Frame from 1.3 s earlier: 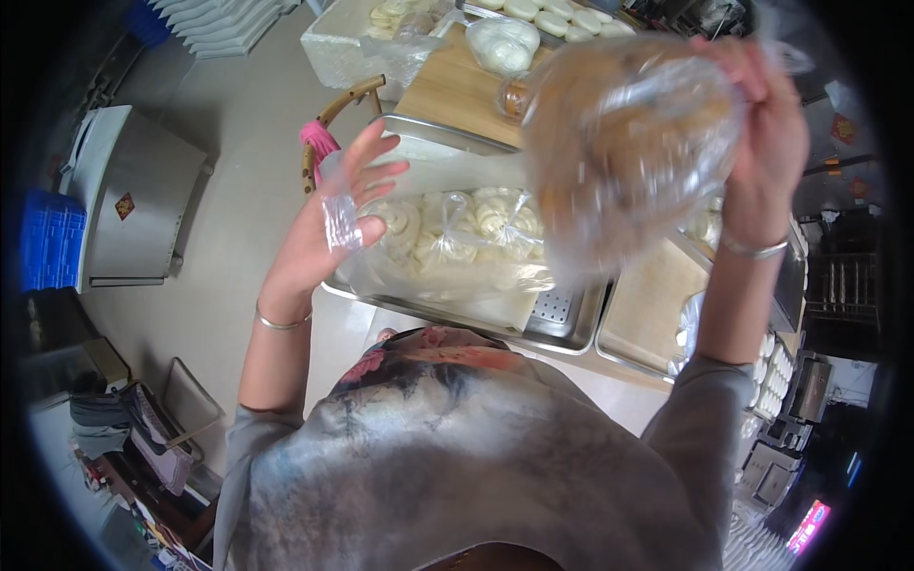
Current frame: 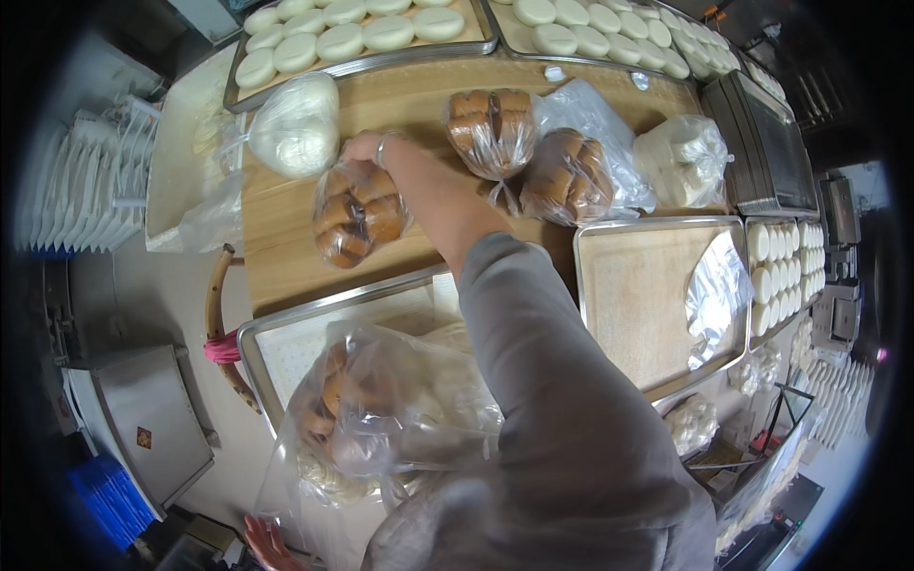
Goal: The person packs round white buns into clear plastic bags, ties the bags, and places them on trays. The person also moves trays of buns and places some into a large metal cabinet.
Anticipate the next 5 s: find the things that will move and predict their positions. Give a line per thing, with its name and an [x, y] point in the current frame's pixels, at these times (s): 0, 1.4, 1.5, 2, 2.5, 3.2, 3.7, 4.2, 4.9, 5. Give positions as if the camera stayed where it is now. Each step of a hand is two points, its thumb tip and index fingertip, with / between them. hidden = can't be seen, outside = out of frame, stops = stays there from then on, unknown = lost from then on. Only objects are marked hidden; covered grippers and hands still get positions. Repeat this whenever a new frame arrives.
large clear plastic bag: [378, 421] outside outside [392, 499] [378, 499] outside [363, 551] [362, 490] outside outside
bag of brown buns: [357, 211] [395, 503] [399, 497] [405, 504] [405, 504] [405, 504] [405, 504] [405, 504] [405, 504] hidden
bag of brown buns: [567, 177] [567, 177] [567, 177] [568, 165] [546, 155] [347, 534] [321, 506] stops
bag of brown buns: [491, 131] [491, 131] [491, 131] [491, 131] [491, 131] [491, 131] [491, 131] [487, 103] [268, 492] [341, 540]
left hand: [302, 556]/[244, 519] outside/[276, 556] outside/[278, 558] outside/[252, 527] outside/[251, 531] outside/[245, 558] outside/[265, 527] outside/[253, 532] outside/[247, 529] outside/[249, 533]
right hand: [336, 165]/[345, 169] [338, 468]/[367, 477] [336, 471]/[369, 472] [592, 179]/[605, 180] [583, 146]/[599, 169] [360, 495]/[373, 502] [409, 503]/[383, 480] [476, 148]/[473, 144] outside outside

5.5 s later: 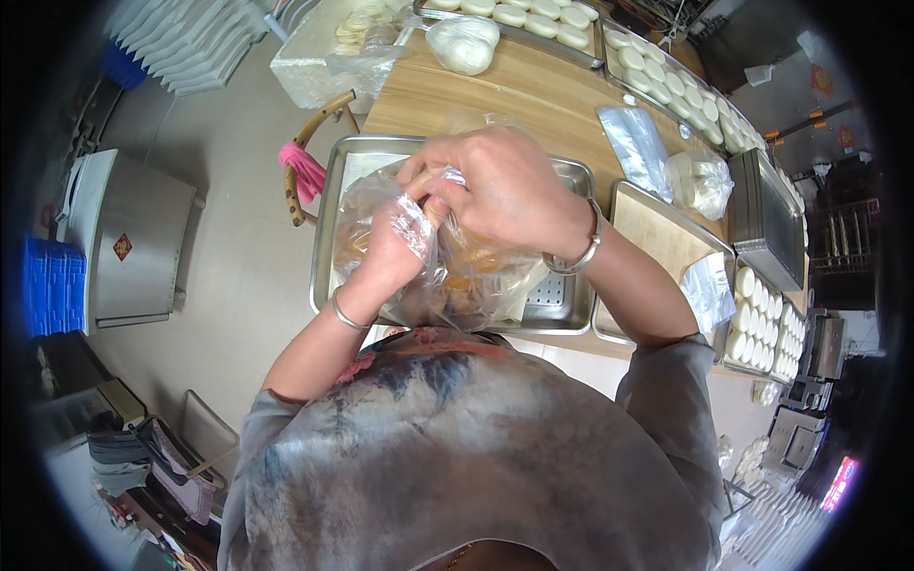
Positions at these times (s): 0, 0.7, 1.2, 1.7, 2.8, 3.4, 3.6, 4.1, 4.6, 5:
large clear plastic bag: [446, 250] [511, 196] [525, 170] [494, 172] [357, 210] [431, 193] [368, 241] hidden hidden hidden
bag of brown buns: [471, 257] [492, 197] [492, 197] hidden hidden hidden hidden hidden hidden hidden
left hand: [454, 198]/[454, 184] [398, 158]/[420, 196] [434, 183]/[439, 137] [503, 160]/[502, 192] [401, 201]/[432, 173] [425, 226]/[427, 219] [429, 250]/[429, 229] [280, 479]/[278, 471] [268, 540]/[266, 533] [361, 562]/[365, 557]
right hand: [439, 184]/[435, 170] [568, 214]/[569, 232] [583, 193]/[567, 184] [484, 268]/[491, 247] [464, 166]/[467, 163] [469, 186]/[475, 169] [488, 170]/[500, 165] [277, 336]/[270, 326] [190, 492]/[191, 488] [191, 569]/[191, 564]

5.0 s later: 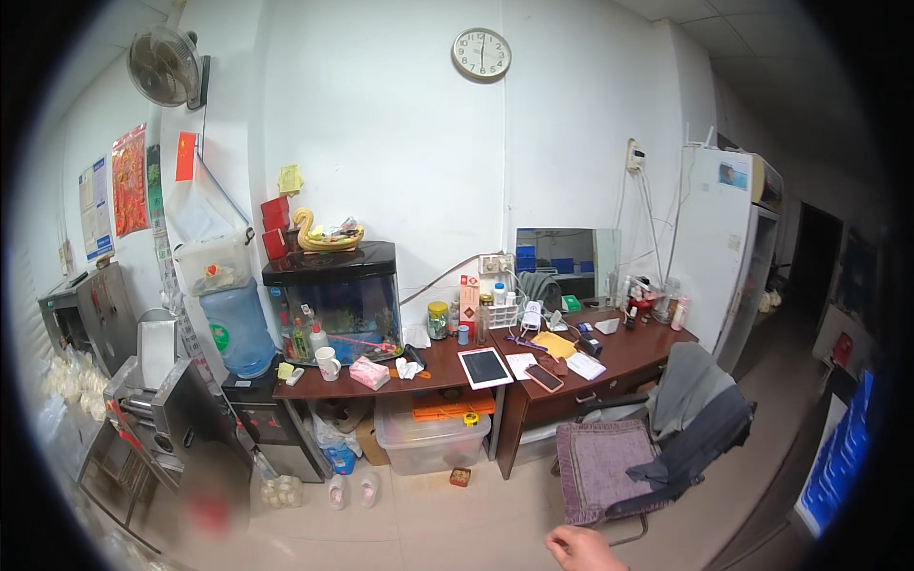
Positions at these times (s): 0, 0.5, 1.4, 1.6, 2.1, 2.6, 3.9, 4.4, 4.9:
pink paper slip: hidden hidden [592, 375] [600, 381] [564, 397] [495, 416] outside hidden hidden
left hand: [336, 566]/outside [415, 473]/[418, 479] [491, 429]/[491, 436] [497, 426]/[497, 433] [539, 397]/[543, 407] [488, 418]/[487, 417] outside unknown
right hand: [551, 545]/[555, 543] [553, 446]/[552, 451] [602, 384]/[606, 384] [610, 383]/[613, 385] [581, 405]/[584, 405] [505, 416]/[502, 421] outside unknown

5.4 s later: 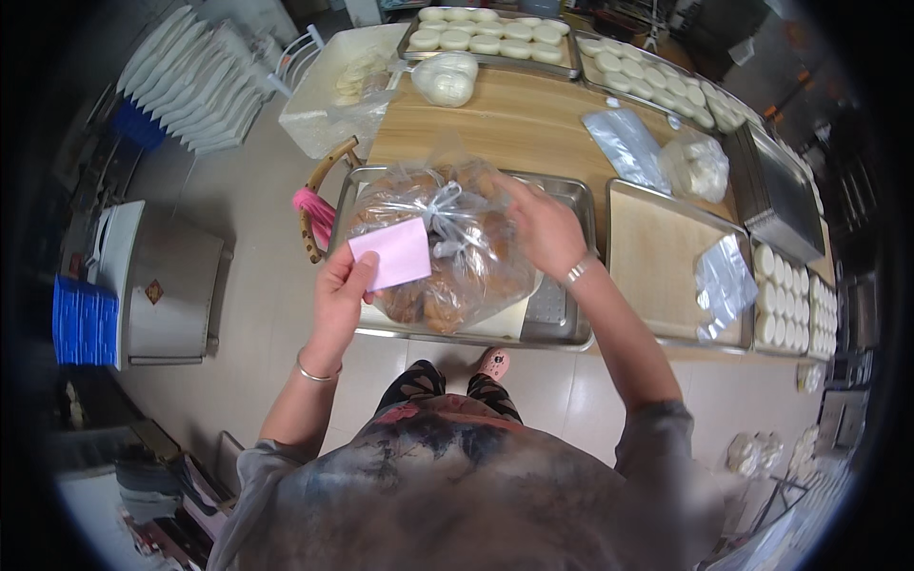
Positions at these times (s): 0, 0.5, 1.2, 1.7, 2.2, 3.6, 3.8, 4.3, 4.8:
large clear plastic bag: [446, 250] [460, 254] [464, 259] [460, 262] [458, 262] [455, 243] [455, 250] [462, 258] [636, 454]
pink paper slip: [391, 254] [439, 177] [446, 166] [455, 191] [456, 176] [443, 155] [450, 156] hidden hidden
left hand: [373, 255]/[383, 248] [423, 185]/[440, 181] [421, 184]/[426, 180] [446, 191]/[452, 195] [464, 189]/[469, 192] [431, 223]/[433, 217] [430, 229]/[436, 227] [424, 172]/[414, 181] [691, 420]/[656, 434]
right hand: [519, 218]/[501, 187] [490, 161]/[493, 158] [469, 161]/[477, 158] [470, 163]/[476, 164] [457, 148]/[459, 151] [560, 263]/[553, 260] [535, 321]/[531, 316] [524, 423]/[517, 421] [575, 485]/[571, 480]

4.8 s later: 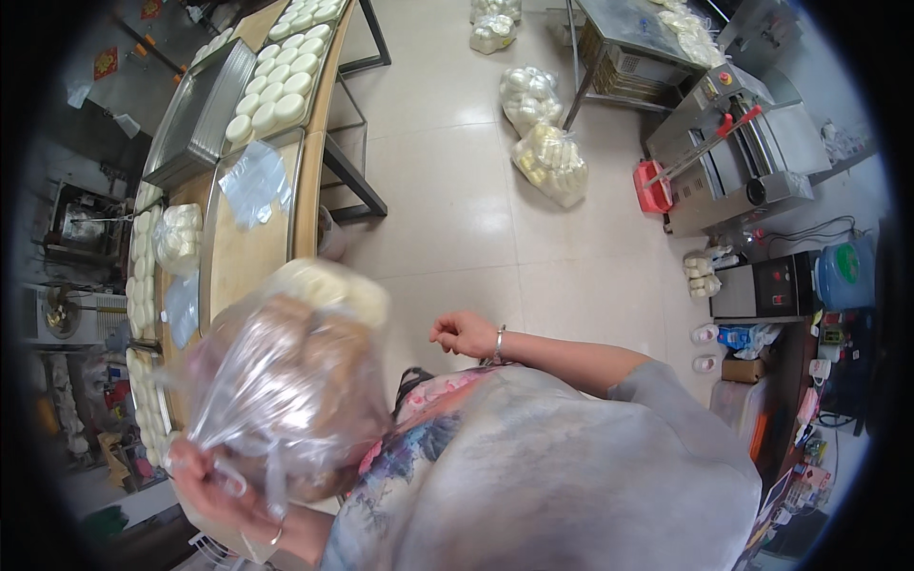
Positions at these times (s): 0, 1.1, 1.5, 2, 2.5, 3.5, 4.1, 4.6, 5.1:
large clear plastic bag: [293, 383] [532, 209] [528, 213] [528, 213] [528, 213] hidden hidden hidden hidden
white tray liner: [278, 450] [278, 450] [278, 450] [278, 450] [278, 450] [297, 474] [276, 470] stops
left hand: [177, 459]/[196, 477] [541, 215]/[535, 221] [523, 244]/[523, 245] [511, 278]/[512, 280] [509, 461]/[512, 455] [575, 466]/[578, 464] outside outside outside
right hand: [438, 337]/[435, 342] [550, 293]/[548, 295] [558, 286]/[556, 287] [569, 277]/[567, 280] [517, 317]/[516, 317] [304, 414]/[302, 418] [287, 418]/[281, 419] outside outside

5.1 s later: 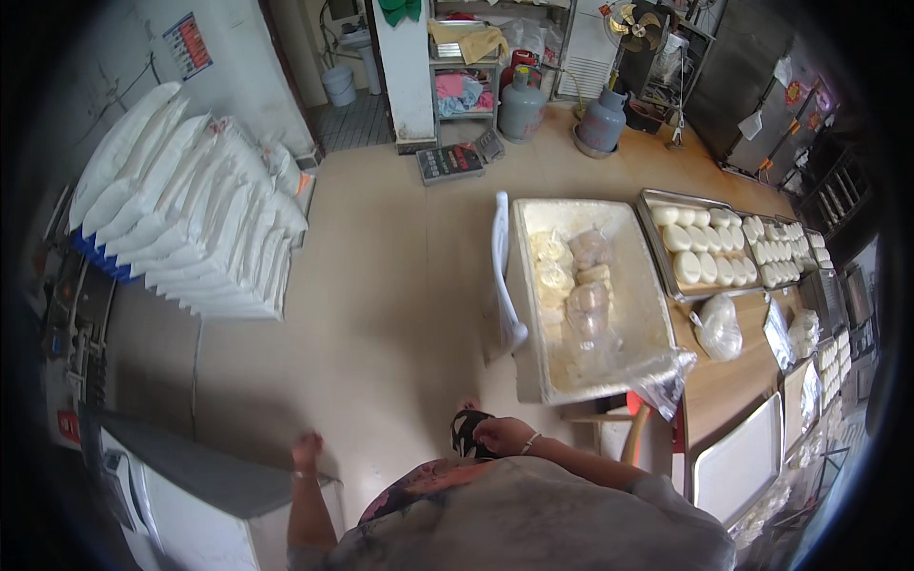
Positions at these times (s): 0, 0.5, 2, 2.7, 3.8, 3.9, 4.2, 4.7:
round white bun: hidden hidden [730, 176] [741, 212] stops
round white bun: hidden hidden [721, 182] [723, 222] stops
left hand: [312, 435]/[318, 438] [338, 348]/[335, 353] [594, 117]/[593, 118] [732, 228]/[742, 233] [735, 224]/[741, 229] [734, 223]/[739, 227] [699, 208]/[707, 225] [688, 201]/[700, 220]
right hand: [481, 440]/[477, 439] [416, 258]/[413, 259] [628, 150]/[627, 152] [710, 231]/[705, 245] [712, 221]/[708, 229] [709, 220]/[707, 228] [663, 213]/[668, 225] [656, 201]/[662, 221]

